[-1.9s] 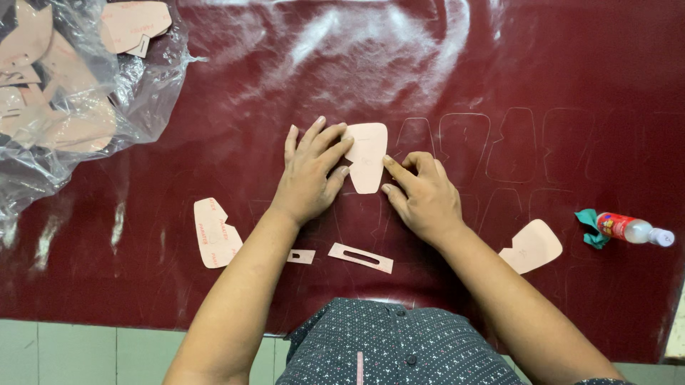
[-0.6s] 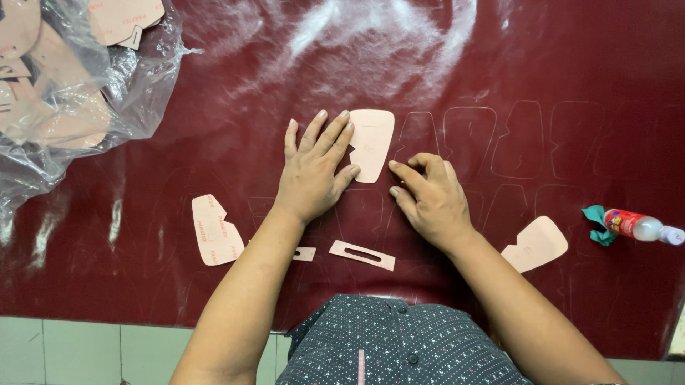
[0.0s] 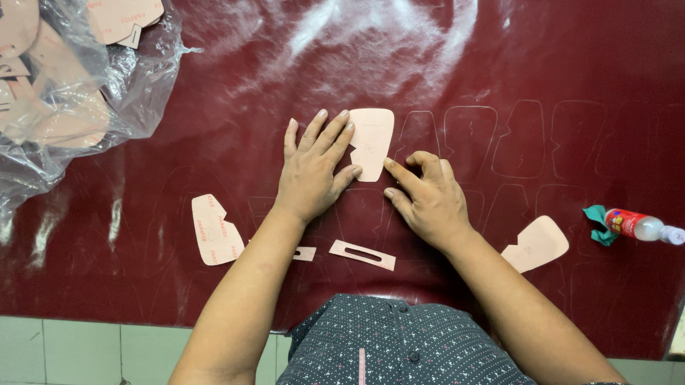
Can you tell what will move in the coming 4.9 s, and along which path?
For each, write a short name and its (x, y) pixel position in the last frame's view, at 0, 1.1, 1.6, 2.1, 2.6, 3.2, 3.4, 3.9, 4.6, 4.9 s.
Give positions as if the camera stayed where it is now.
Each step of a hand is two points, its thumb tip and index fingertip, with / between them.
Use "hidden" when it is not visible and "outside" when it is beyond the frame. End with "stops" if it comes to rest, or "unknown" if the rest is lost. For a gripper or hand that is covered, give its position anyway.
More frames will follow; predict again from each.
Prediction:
left hand: (360, 169)/(352, 126) (361, 172)/(365, 143) (416, 199)/(418, 172) (411, 198)/(418, 176) (412, 192)/(417, 170) (382, 172)/(383, 158) (376, 169)/(381, 158) (374, 174)/(376, 163) (366, 164)/(375, 160) (366, 161)/(373, 150)
right hand: (387, 195)/(387, 164) (391, 196)/(390, 166) (361, 155)/(368, 155) (357, 151)/(361, 147) (357, 141)/(362, 135) (382, 106)/(386, 104) (408, 118)/(413, 115) (396, 183)/(398, 179) (370, 181)/(372, 176) (413, 145)/(413, 145)

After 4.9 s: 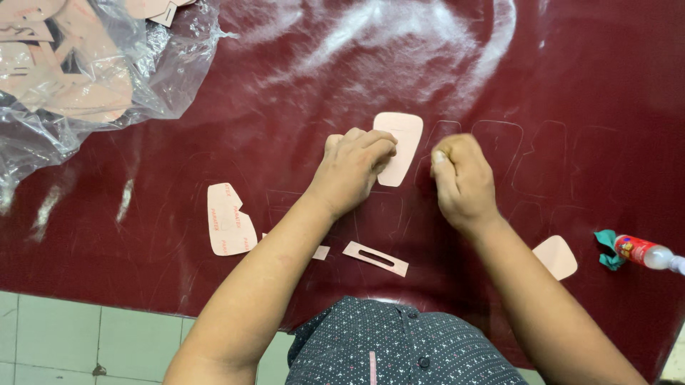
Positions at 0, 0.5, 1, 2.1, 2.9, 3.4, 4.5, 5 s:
pink notched pattern template: (398, 148) (403, 162) (419, 151) (360, 147) stops
left hand: (383, 163)/(392, 153) (319, 223)/(315, 200) (260, 228)/(239, 200) (344, 178)/(347, 146) (335, 169)/(345, 144) (334, 168)/(345, 143) (334, 170)/(346, 145) (356, 175)/(357, 163)
right hand: (433, 153)/(432, 153) (403, 182)/(430, 136) (428, 158)/(456, 138) (377, 184)/(380, 166) (379, 193)/(379, 172) stops

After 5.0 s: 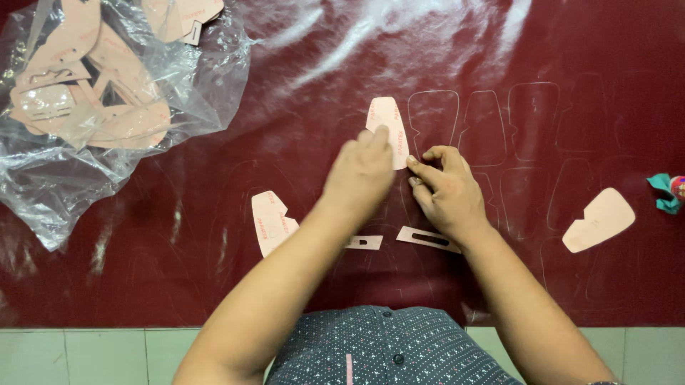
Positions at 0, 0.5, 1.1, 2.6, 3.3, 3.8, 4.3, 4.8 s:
pink notched pattern template: (387, 134) (387, 131) (388, 132) (393, 134) (393, 135) (392, 134) (390, 136) (399, 141)
left hand: (385, 165)/(384, 154) (415, 195)/(415, 168) (417, 183)/(415, 162) (383, 155)/(386, 155) (383, 165)/(389, 152) (381, 160)/(387, 150) (370, 157)/(368, 125) (273, 127)/(267, 100)
right hand: (414, 181)/(409, 163) (378, 142)/(379, 143) (374, 132)/(379, 133) (412, 102)/(417, 99) (420, 172)/(424, 168) (378, 171)/(380, 167) (390, 147)/(402, 95) (387, 121)/(396, 93)

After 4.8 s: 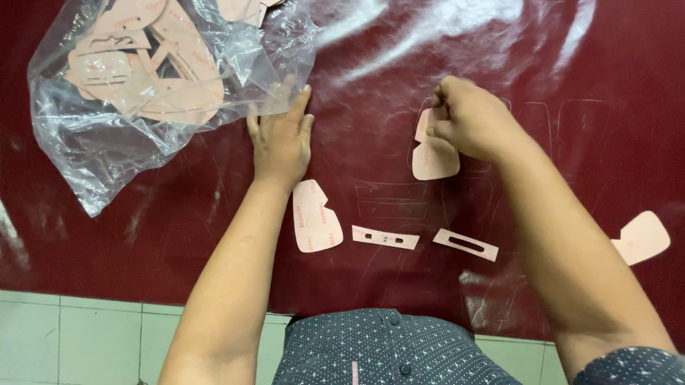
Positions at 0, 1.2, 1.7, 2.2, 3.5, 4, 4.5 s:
pink notched pattern template: (436, 145) (384, 133) (383, 135) (382, 136) (383, 135) (387, 133) (391, 131)
left hand: (311, 120)/(307, 92) (371, 163)/(371, 125) (371, 167)/(368, 131) (371, 167)/(367, 130) (373, 165)/(375, 130) (413, 158)/(400, 130) (396, 161)/(391, 133)
right hand: (426, 124)/(438, 98) (423, 170)/(420, 145) (408, 182)/(410, 155) (399, 189)/(397, 160) (400, 191)/(397, 161) (414, 103)/(411, 98) (454, 70)/(441, 64)

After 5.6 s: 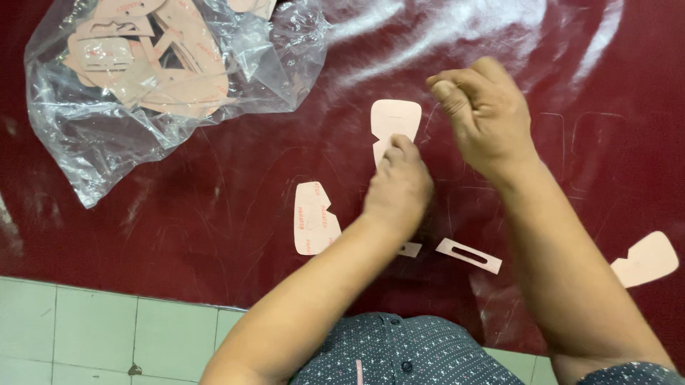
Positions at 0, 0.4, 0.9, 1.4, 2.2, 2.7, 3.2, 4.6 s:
clear plastic bag of pattern pieces: (167, 66) (167, 66) (167, 66) (167, 66) (167, 66) (167, 66) (167, 66) (172, 53)
left hand: (414, 168)/(397, 145) (428, 193)/(431, 171) (421, 206)/(432, 178) (426, 190)/(424, 172) (399, 163)/(403, 155) (393, 164)/(400, 138) (386, 143)/(399, 142) (297, 128)/(300, 93)
right hand: (442, 90)/(440, 85) (378, 154)/(382, 154) (380, 156)/(381, 153) (388, 132)/(394, 130) (420, 93)/(425, 96) (428, 157)/(429, 155) (402, 181)/(405, 175) (382, 220)/(404, 182)

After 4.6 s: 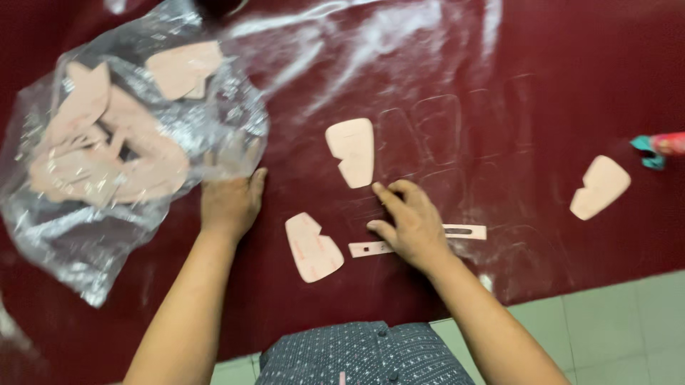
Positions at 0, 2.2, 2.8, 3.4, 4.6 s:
pink notched pattern template: (352, 151) (352, 151) (352, 151) (352, 151) (362, 161)
clear plastic bag of pattern pieces: (131, 144) (67, 26) (79, 54) stops
left hand: (266, 170)/(258, 139) (159, 271)/(123, 252) (112, 285)/(71, 272) (81, 285)/(38, 274) (312, 205)/(301, 173)
right hand: (371, 226)/(378, 185) outside (491, 214)/(524, 198) (474, 214)/(508, 198) (371, 152)/(378, 131)

